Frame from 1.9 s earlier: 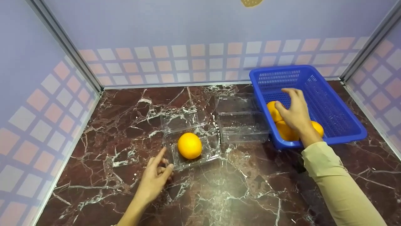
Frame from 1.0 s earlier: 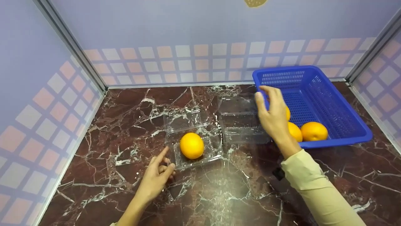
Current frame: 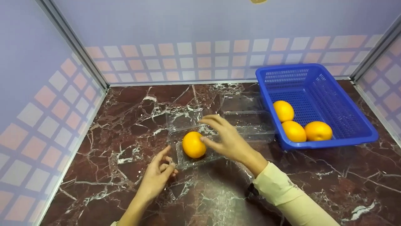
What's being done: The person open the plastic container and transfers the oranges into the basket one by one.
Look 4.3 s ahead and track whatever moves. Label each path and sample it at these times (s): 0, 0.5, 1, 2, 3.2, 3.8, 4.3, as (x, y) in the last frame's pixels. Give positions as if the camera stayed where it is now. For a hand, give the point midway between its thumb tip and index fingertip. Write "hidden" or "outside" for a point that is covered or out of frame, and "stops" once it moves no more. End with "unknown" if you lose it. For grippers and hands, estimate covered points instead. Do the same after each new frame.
left hand: (171, 153) (171, 153) (172, 154) (172, 153) (190, 171) stops
right hand: (197, 127) (183, 141) (185, 145) (185, 143) (185, 142) (186, 142) (188, 139)

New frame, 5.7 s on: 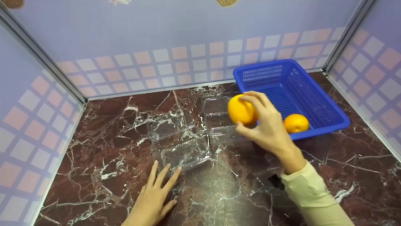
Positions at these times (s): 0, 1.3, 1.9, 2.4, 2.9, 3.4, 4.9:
orange: (242, 110) (275, 100) (282, 99) (282, 99) (283, 100) (282, 102) (282, 107)
right hand: (237, 109) (269, 99) (275, 97) (275, 96) (276, 96) (276, 99) (276, 102)

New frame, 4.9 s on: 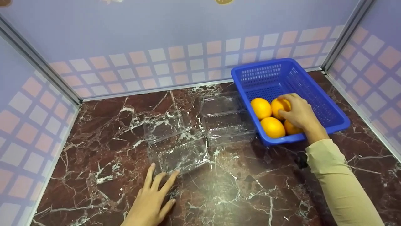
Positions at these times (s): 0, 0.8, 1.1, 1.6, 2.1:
left hand: (176, 182) (176, 182) (176, 181) (175, 178) (172, 168)
right hand: (275, 102) (276, 102) (276, 101) (277, 99) (281, 88)

